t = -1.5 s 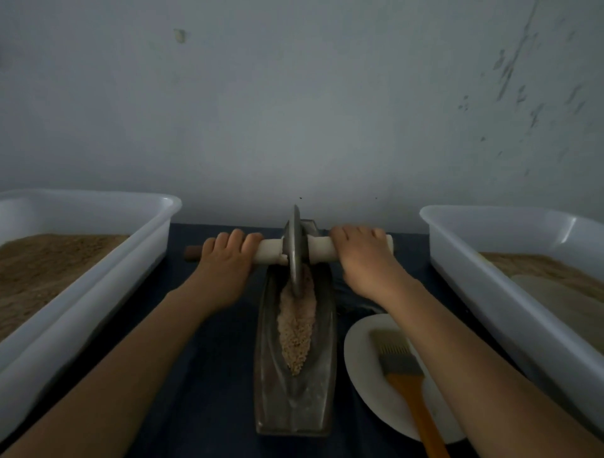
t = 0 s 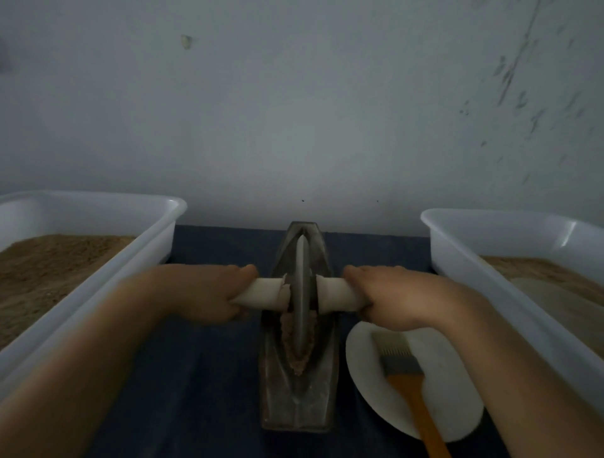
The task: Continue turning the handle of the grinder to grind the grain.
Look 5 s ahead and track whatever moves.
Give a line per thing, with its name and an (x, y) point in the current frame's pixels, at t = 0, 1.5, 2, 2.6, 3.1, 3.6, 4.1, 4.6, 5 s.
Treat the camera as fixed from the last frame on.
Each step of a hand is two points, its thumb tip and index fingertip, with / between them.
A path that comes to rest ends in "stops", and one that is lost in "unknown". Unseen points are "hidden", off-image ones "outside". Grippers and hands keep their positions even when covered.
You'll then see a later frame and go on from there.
metal grinding wheel with axle handles: (301, 294) (301, 272) (302, 277) (302, 272) (302, 273) (301, 284) (303, 266) (300, 293) (302, 258)
left hand: (254, 314)/(260, 295) (260, 285)/(261, 266) (264, 293)/(264, 265) (262, 281)/(258, 261) (268, 280)/(266, 256) (260, 305)/(257, 289) (269, 273)/(267, 247) (256, 312)/(257, 291) (264, 265)/(265, 241)
right hand: (355, 301)/(342, 285) (347, 278)/(334, 256) (352, 285)/(339, 266) (353, 278)/(338, 260) (353, 282)/(338, 265) (354, 288)/(338, 272) (352, 276)/(338, 255) (354, 299)/(340, 281) (351, 271)/(337, 247)

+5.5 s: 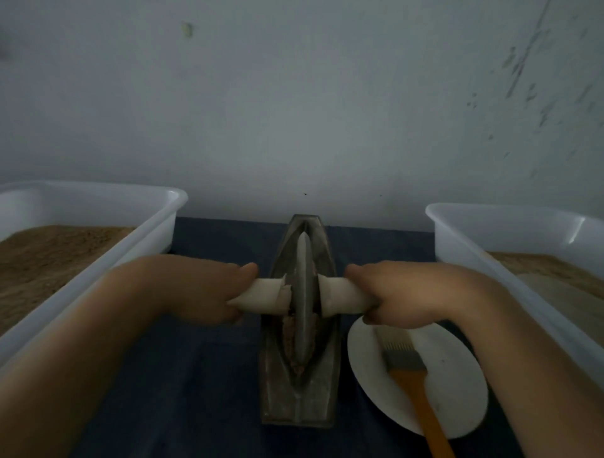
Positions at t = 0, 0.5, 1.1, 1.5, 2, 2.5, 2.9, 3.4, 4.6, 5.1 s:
metal grinding wheel with axle handles: (304, 296) (305, 251) (302, 291) (304, 261) (304, 272) (304, 277) (308, 250) (303, 290) (299, 294) (304, 258)
left hand: (252, 316)/(257, 293) (261, 257)/(267, 233) (253, 311)/(258, 289) (260, 268)/(262, 246) (259, 280)/(264, 256) (257, 297)/(260, 279) (266, 257)/(273, 232) (252, 309)/(258, 291) (248, 316)/(255, 297) (264, 263)/(270, 240)
right hand: (358, 307)/(343, 283) (355, 264)/(338, 239) (358, 302)/(342, 279) (352, 271)/(339, 248) (356, 284)/(341, 265) (354, 285)/(339, 266) (351, 265)/(341, 241) (358, 303)/(346, 286) (357, 303)/(341, 284) (350, 269)/(338, 248)

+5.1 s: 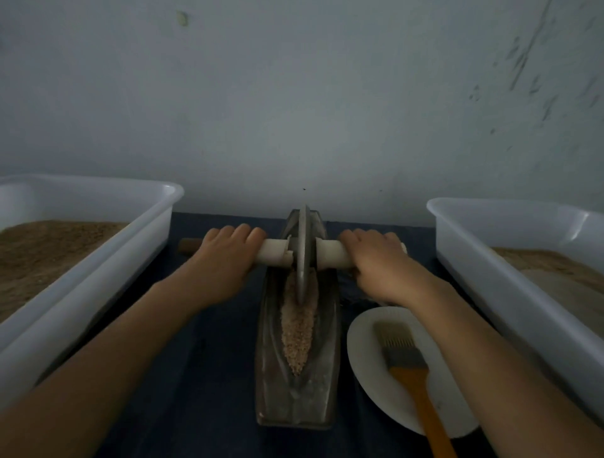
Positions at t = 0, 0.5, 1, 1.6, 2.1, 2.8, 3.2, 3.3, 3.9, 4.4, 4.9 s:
metal grinding wheel with axle handles: (303, 253) (302, 285) (302, 259) (303, 280) (302, 263) (301, 282) (304, 272) (304, 261) (303, 278) (304, 269) (304, 257)
left hand: (262, 259)/(268, 235) (250, 301)/(259, 281) (259, 266)/(262, 244) (255, 295)/(262, 269) (256, 272)/(260, 251) (251, 298)/(259, 276) (251, 286)/(257, 267) (256, 266)/(262, 242) (252, 290)/(263, 265) (255, 282)/(260, 265) (259, 265)/(266, 237)
right hand: (350, 264)/(338, 243) (356, 296)/(344, 277) (354, 268)/(341, 250) (356, 293)/(345, 275) (353, 269)/(337, 248) (357, 292)/(345, 277) (354, 283)/(343, 267) (353, 272)/(341, 254) (355, 288)/(341, 270) (352, 277)/(339, 258) (349, 268)/(338, 244)

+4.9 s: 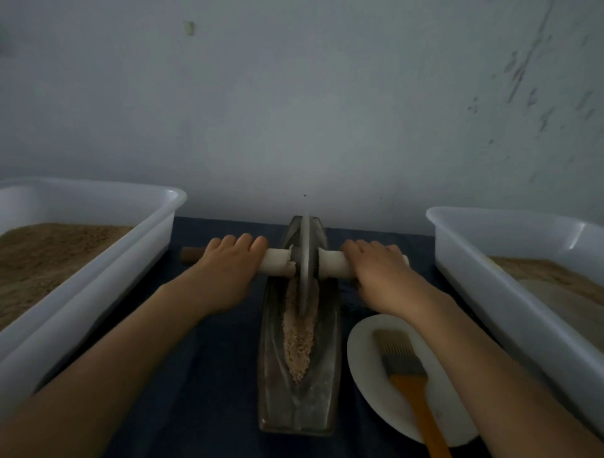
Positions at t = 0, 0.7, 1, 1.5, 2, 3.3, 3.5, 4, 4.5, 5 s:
metal grinding wheel with axle handles: (305, 263) (304, 278) (306, 255) (302, 295) (307, 257) (306, 255) (308, 250) (306, 298) (306, 253) (305, 284)
left hand: (260, 271)/(268, 243) (254, 293)/(258, 277) (260, 263)/(269, 238) (246, 314)/(259, 286) (257, 265)/(269, 239) (256, 263)/(269, 236) (256, 261)/(271, 230) (250, 313)/(259, 294) (250, 267)/(266, 237) (256, 296)/(262, 277)
right hand: (349, 275)/(339, 251) (354, 285)/(339, 265) (354, 267)/(338, 243) (357, 307)/(348, 292) (353, 269)/(341, 248) (353, 269)/(338, 243) (352, 269)/(339, 241) (353, 319)/(351, 300) (348, 266)/(339, 244) (344, 302)/(345, 286)

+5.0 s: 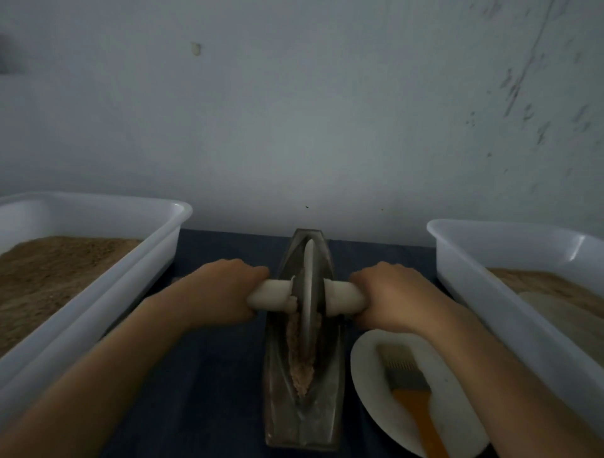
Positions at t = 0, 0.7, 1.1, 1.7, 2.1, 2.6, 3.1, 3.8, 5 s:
metal grinding wheel with axle handles: (309, 297) (309, 273) (310, 302) (308, 273) (309, 286) (309, 291) (309, 276) (309, 282) (309, 284)
left hand: (260, 309)/(266, 290) (269, 275)/(268, 260) (257, 316)/(269, 296) (268, 276)/(266, 258) (265, 292)/(266, 275) (262, 302)/(267, 284) (270, 277)/(268, 263) (267, 286)/(267, 271) (263, 295)/(268, 275)
right hand: (346, 315)/(348, 299) (346, 290)/(353, 274) (358, 325)/(357, 310) (343, 279)/(347, 269) (350, 303)/(351, 293) (349, 310)/(351, 298) (345, 281)/(348, 274) (345, 290)/(346, 282) (345, 298)/(347, 287)

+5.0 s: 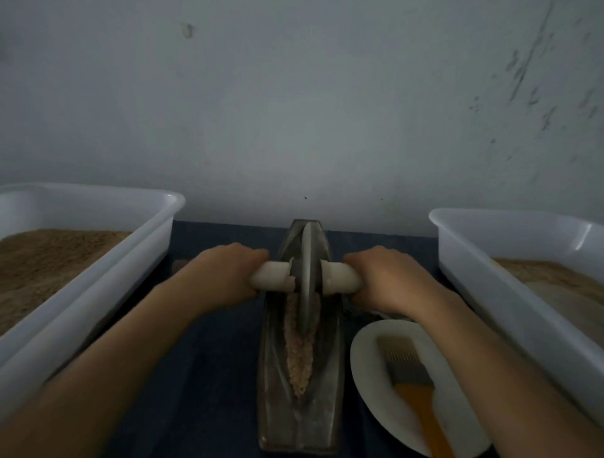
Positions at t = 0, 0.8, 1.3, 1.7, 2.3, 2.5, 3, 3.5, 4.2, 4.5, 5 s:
metal grinding wheel with axle handles: (307, 277) (307, 307) (305, 265) (306, 278) (306, 281) (305, 263) (306, 294) (307, 274) (307, 304) (307, 285) (308, 270)
left hand: (259, 288)/(264, 268) (248, 330)/(257, 311) (265, 267)/(262, 252) (261, 285)/(261, 268) (258, 291)/(263, 272) (266, 264)/(264, 251) (254, 312)/(260, 294) (262, 281)/(263, 264) (251, 320)/(258, 303) (258, 295)/(265, 277) (266, 271)/(263, 257)
right hand: (345, 290)/(346, 279) (361, 337)/(360, 325) (341, 269)/(343, 259) (348, 291)/(350, 283) (344, 301)/(348, 292) (341, 265)/(342, 258) (350, 317)/(349, 300) (342, 283)/(341, 270) (359, 332)/(360, 319) (347, 303)/(349, 293) (343, 278)/(349, 271)

